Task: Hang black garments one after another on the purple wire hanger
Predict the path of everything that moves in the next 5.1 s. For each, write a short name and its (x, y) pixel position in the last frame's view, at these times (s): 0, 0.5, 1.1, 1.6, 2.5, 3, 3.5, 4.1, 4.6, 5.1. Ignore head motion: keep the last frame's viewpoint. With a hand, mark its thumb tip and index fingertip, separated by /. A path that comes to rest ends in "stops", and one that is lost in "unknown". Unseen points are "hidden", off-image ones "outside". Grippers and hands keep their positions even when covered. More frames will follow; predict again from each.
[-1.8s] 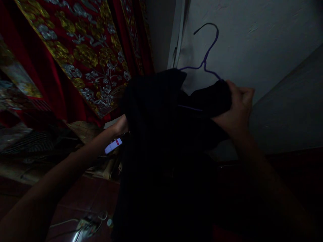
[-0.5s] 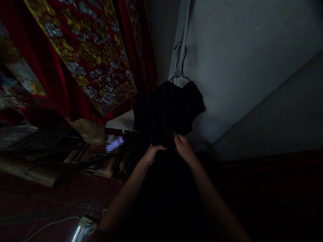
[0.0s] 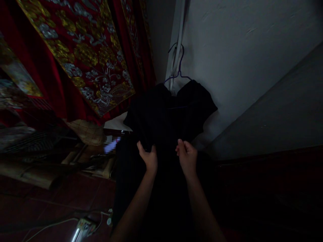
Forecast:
black short-sleeved garment: (169, 138) (172, 138) (170, 136) (167, 138) (170, 137) (171, 136) (168, 132) (166, 134) (170, 135) (172, 148)
left hand: (156, 143)/(146, 137) (170, 147)/(171, 141) (170, 145)/(172, 146) (166, 147)/(166, 148) (167, 103)/(169, 105) (175, 103)/(176, 103) (127, 102)/(130, 102) (145, 92)/(141, 95) (138, 96)/(142, 95) unknown
right hand: (179, 139)/(178, 150) (171, 141)/(168, 146) (176, 126)/(172, 132) (178, 94)/(174, 99) (170, 104)/(169, 112) (175, 105)/(174, 112) (170, 136)/(170, 141) (172, 142)/(171, 148) (174, 142)/(175, 149) (176, 143)/(176, 150)

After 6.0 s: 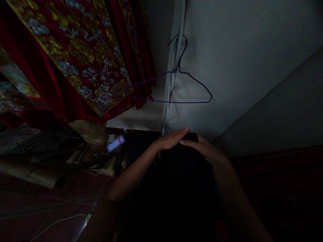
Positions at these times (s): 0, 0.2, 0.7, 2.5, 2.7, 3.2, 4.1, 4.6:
black short-sleeved garment: (182, 171) (184, 168) (174, 156) (170, 140) (173, 140) (182, 144) (180, 135) (181, 157)
purple wire hanger: (177, 79) (177, 79) (177, 79) (178, 74) (177, 75) (180, 72) (186, 55) (178, 88)
left hand: (189, 128)/(194, 141) (186, 140)/(183, 147) unknown
right hand: (179, 143)/(177, 139) (191, 130)/(191, 130) (182, 108)/(177, 99) (206, 103)/(221, 89) (212, 105)/(216, 97) (217, 83)/(206, 92) (232, 76)/(229, 81) (219, 129)/(214, 127)

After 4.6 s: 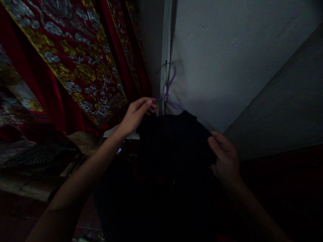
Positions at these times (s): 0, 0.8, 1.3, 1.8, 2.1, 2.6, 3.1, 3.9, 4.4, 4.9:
black short-sleeved garment: (174, 165) (152, 167) (167, 147) (172, 150) (165, 149) (168, 149) (167, 148) (164, 148) (156, 147) (160, 162)
purple wire hanger: (166, 103) (137, 113) (167, 78) (166, 91) stops
left hand: (153, 100)/(156, 104) (134, 112)/(132, 108) (151, 127)/(148, 126) (156, 128)/(156, 132) (164, 142)/(162, 148) (168, 154)/(169, 146) (167, 150)/(167, 151) (165, 109)/(166, 109) (116, 120)/(118, 123) (139, 135)/(141, 135)
right hand: (206, 137)/(203, 136) (192, 117)/(189, 124) (228, 90)/(221, 100) (215, 133)/(221, 130) (167, 144)/(164, 152) (169, 148)/(168, 156) (172, 102)/(169, 109) (169, 113)/(165, 119) (157, 156)/(155, 162) (163, 154)/(165, 164)

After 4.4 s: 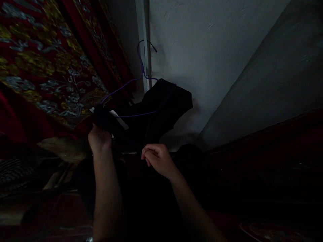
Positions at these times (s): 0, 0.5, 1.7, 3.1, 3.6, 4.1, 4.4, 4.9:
black short-sleeved garment: (144, 145) (150, 159) (146, 156) (154, 148) (152, 145) (153, 143) (153, 136) (140, 165)
purple wire hanger: (143, 83) (143, 83) (143, 83) (139, 83) (139, 80) (141, 79) (113, 76) (116, 124)
left hand: (97, 121)/(100, 123) (124, 134)/(126, 134) (122, 138)/(118, 141) (109, 92)/(112, 89) (122, 89)/(121, 81) (106, 94)/(109, 94) (110, 91)/(110, 96) (140, 100)/(149, 106)
right hand: (145, 154)/(143, 160) (152, 150)/(155, 160) (160, 108)/(160, 109) (184, 107)/(194, 115) unknown

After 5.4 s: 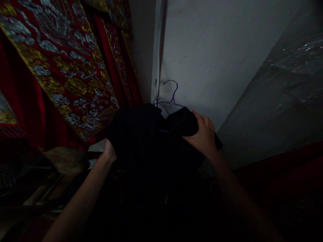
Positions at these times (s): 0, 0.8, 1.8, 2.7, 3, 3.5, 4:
black short-sleeved garment: (156, 161) (151, 167) (152, 163) (155, 161) (152, 160) stops
purple wire hanger: (172, 105) (161, 104) stops
left hand: (122, 126)/(132, 129) (137, 158)/(132, 153) (148, 168)/(148, 162) (155, 168)/(156, 170) (154, 168)/(154, 170) (151, 172)/(151, 176) (152, 146)/(154, 143)
right hand: (183, 133)/(192, 112) (148, 164)/(146, 173) (154, 165)/(152, 170) (158, 161)/(160, 168) (158, 144)/(162, 150) (160, 115)/(163, 120) (164, 112)/(165, 118)

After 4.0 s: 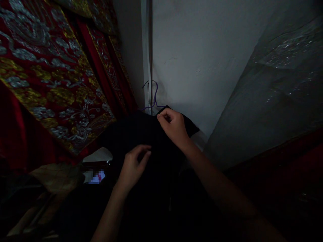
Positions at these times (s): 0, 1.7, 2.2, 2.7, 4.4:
black short-sleeved garment: (149, 168) (146, 161) (149, 173) (158, 188) (156, 177)
left hand: (149, 152)/(152, 149) (125, 115)/(125, 117) (116, 158)/(119, 154) (156, 162)/(159, 166) (121, 174)/(116, 172)
right hand: (159, 115)/(161, 121) (155, 147)/(157, 151) (156, 170)/(159, 174) unknown

